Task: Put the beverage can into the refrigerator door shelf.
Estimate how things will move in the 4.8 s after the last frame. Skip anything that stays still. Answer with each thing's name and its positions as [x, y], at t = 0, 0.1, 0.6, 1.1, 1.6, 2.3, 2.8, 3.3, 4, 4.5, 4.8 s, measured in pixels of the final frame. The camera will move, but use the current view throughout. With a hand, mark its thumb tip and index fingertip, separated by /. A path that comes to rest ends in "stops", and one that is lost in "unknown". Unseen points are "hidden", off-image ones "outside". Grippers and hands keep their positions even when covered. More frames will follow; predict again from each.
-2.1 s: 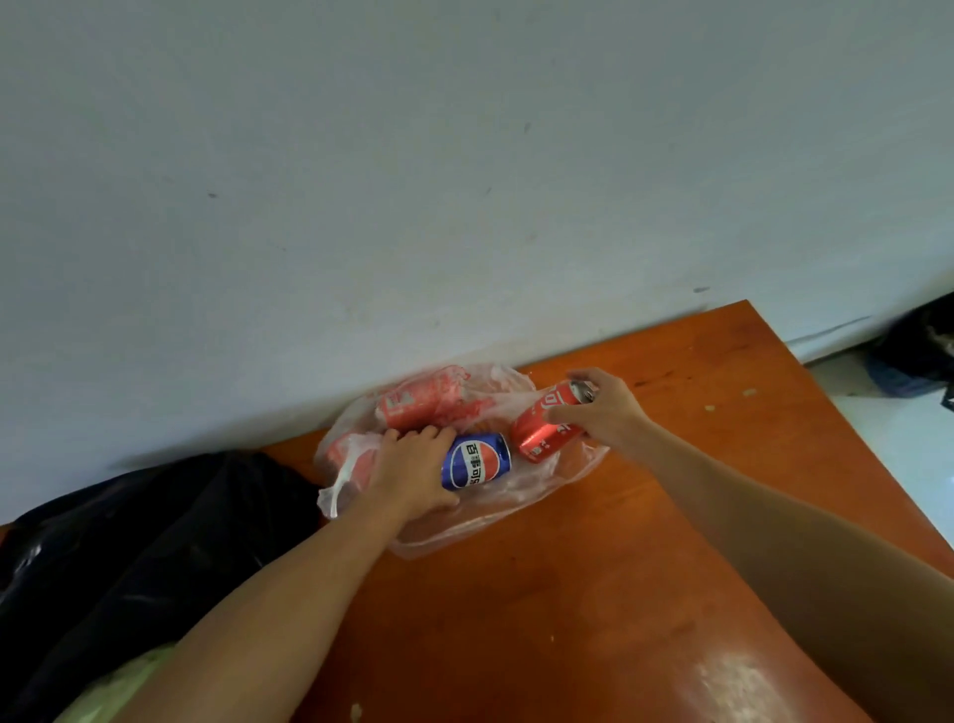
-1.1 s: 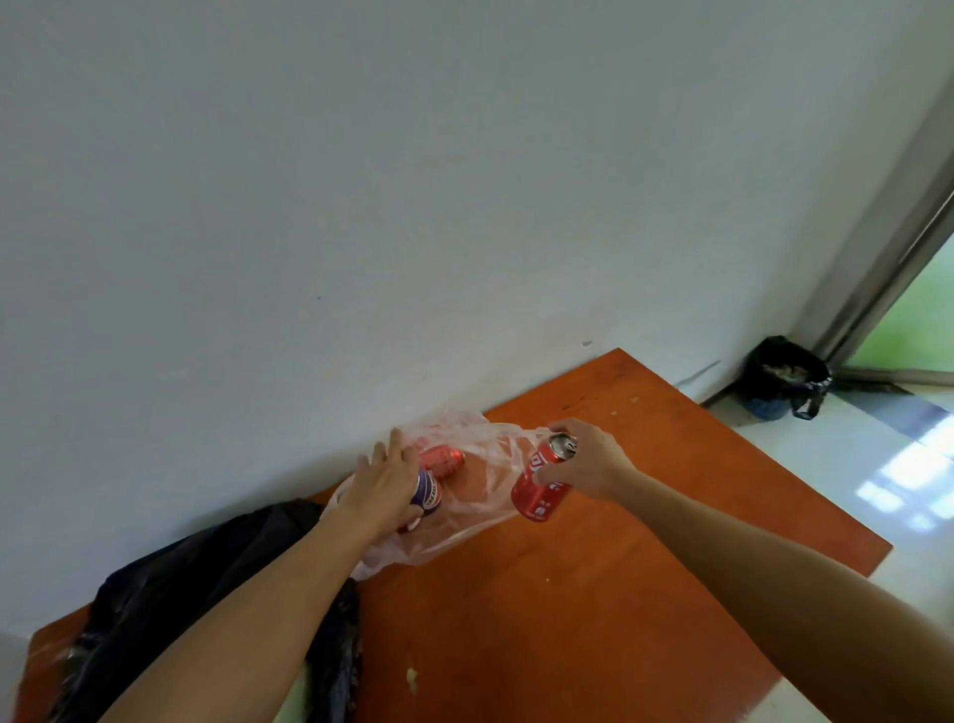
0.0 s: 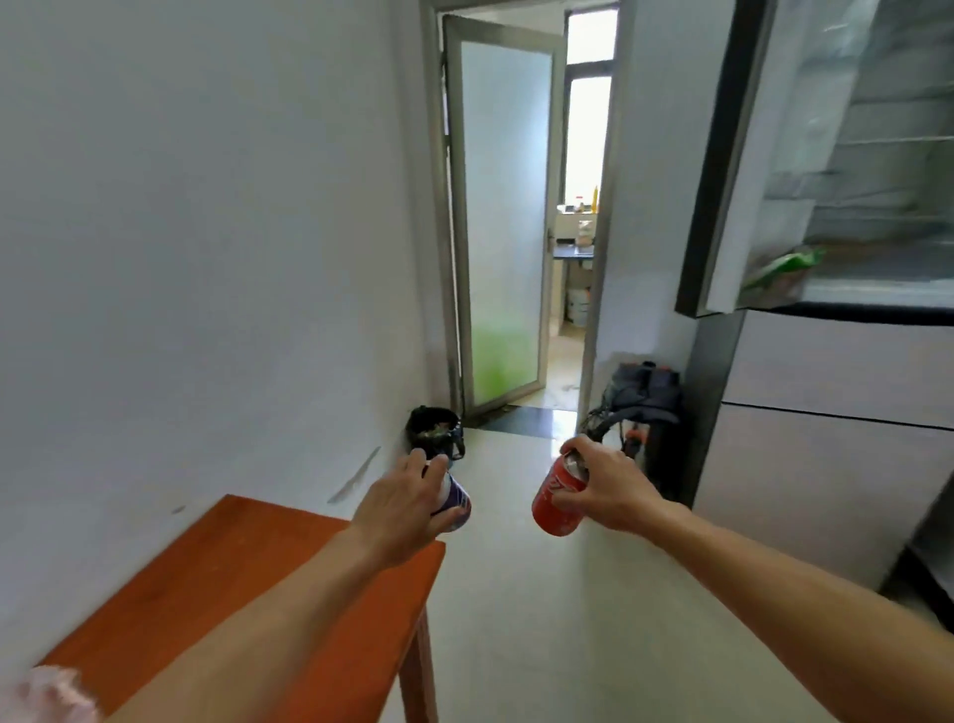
blue Pepsi can: [453, 502] [530, 482] [736, 343] [840, 149] [804, 163] [804, 175] stops
red cola can: [562, 495] [640, 482] [827, 412] [891, 332] [899, 280] [831, 153] [825, 160] [834, 157] stops
left hand: [469, 505]/[446, 458] [547, 488]/[524, 446] [755, 350]/[744, 315] [849, 158]/[858, 122] [828, 162]/[826, 143] [813, 187]/[809, 164] [783, 210]/[793, 187] [732, 262]/[721, 264] [557, 545]/[547, 557] outside outside
right hand: [549, 497]/[561, 453] [632, 484]/[643, 442] [815, 404]/[835, 377] [882, 322]/[904, 294] [901, 273]/[912, 246] [823, 159]/[837, 132] [820, 162]/[834, 131] [772, 215]/[765, 210] [584, 467]/[559, 455] outside outside

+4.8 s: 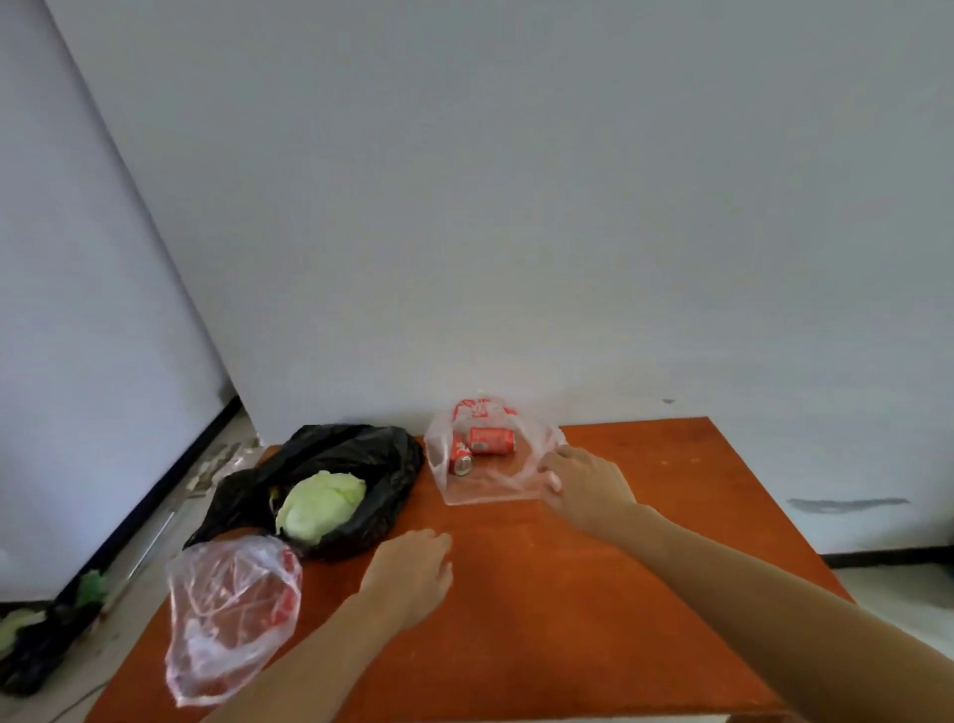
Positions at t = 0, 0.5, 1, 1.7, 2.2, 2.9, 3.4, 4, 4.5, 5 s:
red cola can: [459, 455] [458, 449] [457, 442] [458, 483] [460, 433] [638, 436] outside hidden hidden hidden
red cola can: [490, 440] [490, 440] [489, 440] [490, 455] [509, 423] [748, 486] outside hidden hidden hidden
left hand: [455, 552]/[452, 547] [475, 429]/[474, 426] [460, 432]/[461, 416] [443, 485]/[462, 462] [465, 442]/[459, 424] [631, 470]/[642, 420] outside unknown
right hand: [541, 478]/[535, 463] [488, 406]/[496, 411] [483, 421]/[484, 415] [480, 451]/[487, 425] [491, 421]/[511, 405] [703, 494]/[766, 452] outside unknown

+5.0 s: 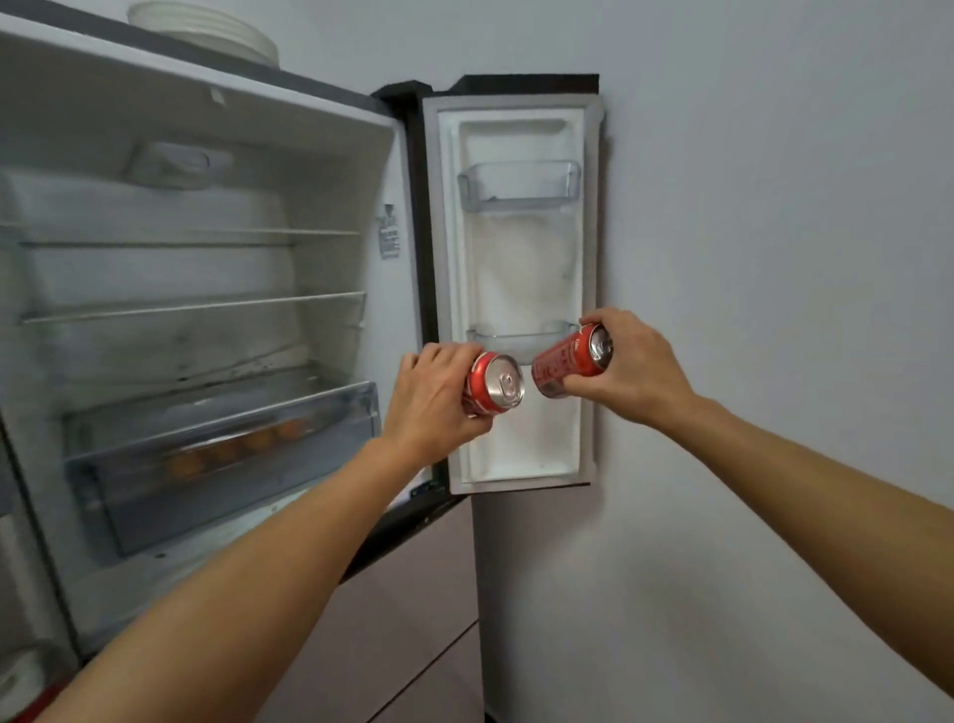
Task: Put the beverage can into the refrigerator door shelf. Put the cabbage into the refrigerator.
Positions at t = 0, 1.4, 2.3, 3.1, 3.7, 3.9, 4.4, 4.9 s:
red cola can: [490, 383] [562, 305] [585, 349] stops
red cola can: [571, 359] [565, 314] [582, 332] stops
left hand: [492, 417]/[481, 356] [507, 320]/[500, 310] [332, 678]/[312, 681] unknown
right hand: [558, 388]/[581, 323] [549, 326]/[552, 293] [395, 584]/[373, 566] unknown

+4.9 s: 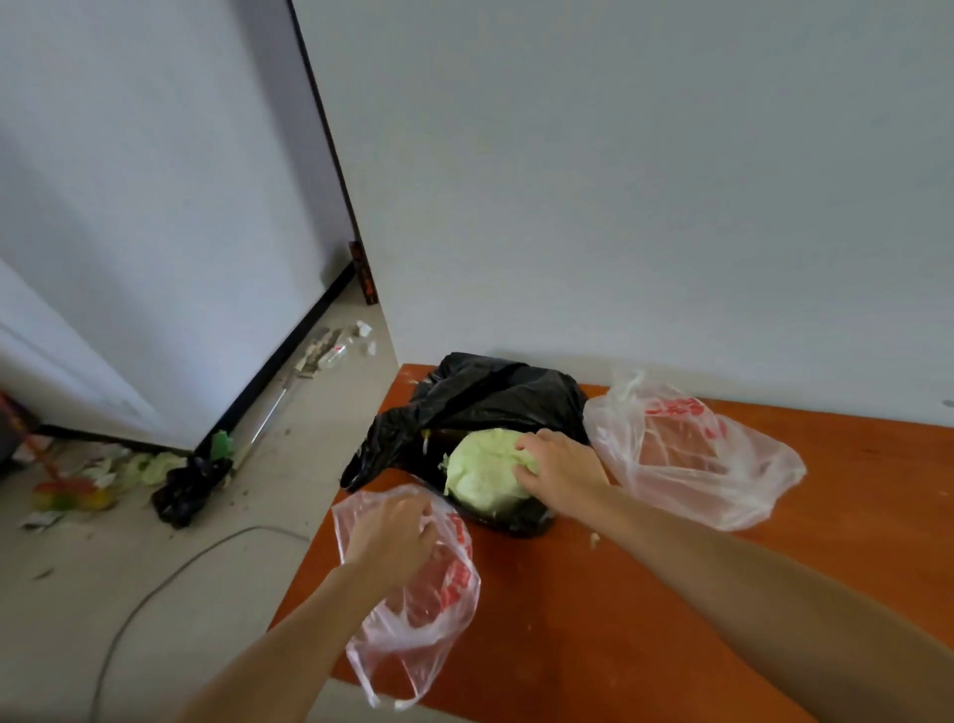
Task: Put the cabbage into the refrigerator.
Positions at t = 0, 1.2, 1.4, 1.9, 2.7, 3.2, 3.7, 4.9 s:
green cabbage: [490, 471] [506, 548] [522, 557] [518, 558] [535, 525] outside hidden hidden
left hand: [429, 511]/[428, 512] [496, 468]/[493, 470] [513, 491]/[506, 506] [512, 495]/[506, 484] [521, 468]/[536, 446] outside unknown
right hand: [514, 461]/[516, 440] [505, 578]/[506, 549] [527, 564]/[536, 533] [539, 515]/[553, 495] [554, 492]/[587, 470] outside unknown

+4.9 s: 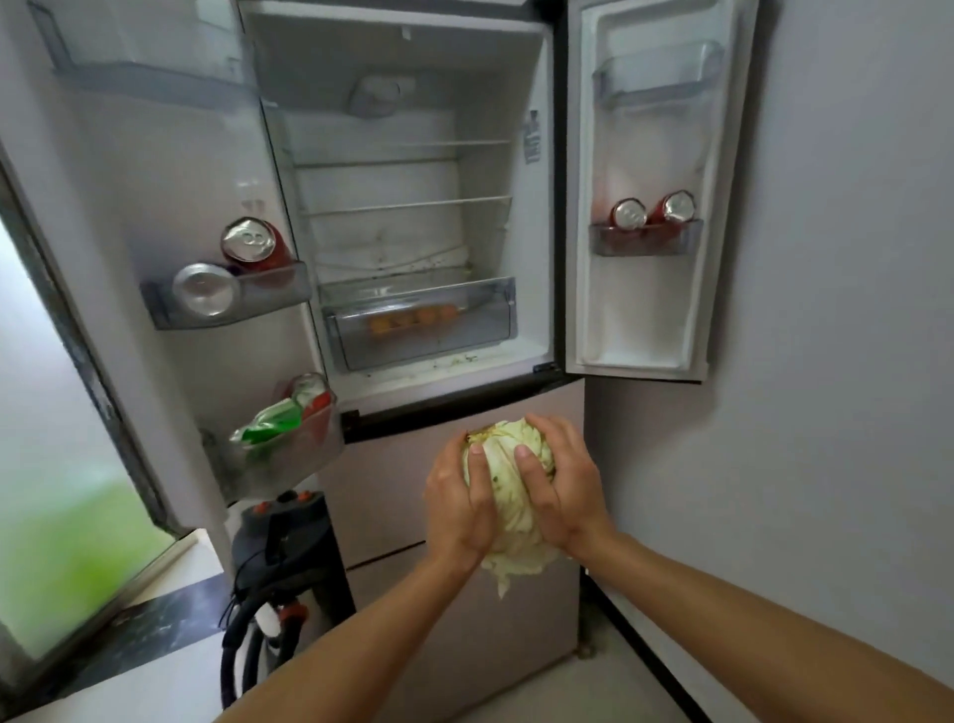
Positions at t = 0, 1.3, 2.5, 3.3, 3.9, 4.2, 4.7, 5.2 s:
green cabbage: [511, 496] [454, 254] [441, 246] [446, 246] [454, 242] [454, 242] [454, 242] hidden
left hand: [476, 445]/[478, 431] [440, 213]/[440, 220] [424, 229]/[428, 233] [419, 252]/[420, 250] [409, 259]/[405, 260] [399, 276]/[395, 272] [379, 408]/[370, 405] outside
right hand: [522, 446]/[524, 415] [460, 214]/[464, 215] [447, 261]/[446, 222] [434, 235]/[452, 221] [448, 251]/[453, 244] [432, 272]/[435, 268] [391, 364]/[379, 359] [297, 704]/[260, 692]

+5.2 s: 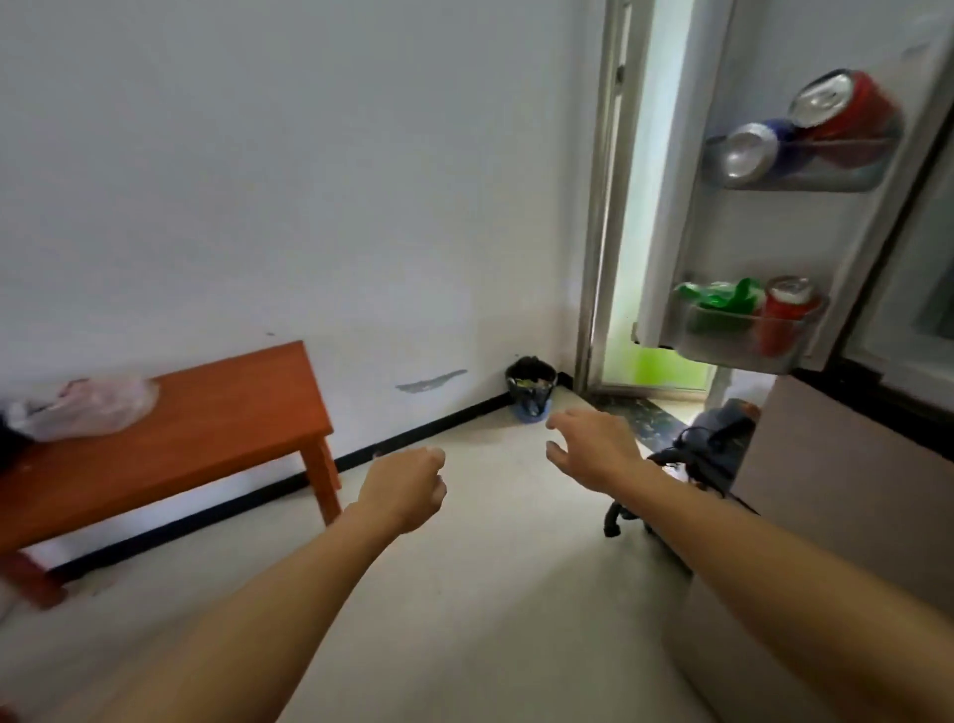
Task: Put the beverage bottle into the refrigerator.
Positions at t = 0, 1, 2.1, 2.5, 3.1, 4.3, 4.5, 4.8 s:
left hand: [440, 472]/[436, 468] outside outside outside outside outside outside outside
right hand: [544, 437]/[546, 419] outside outside outside outside outside outside outside

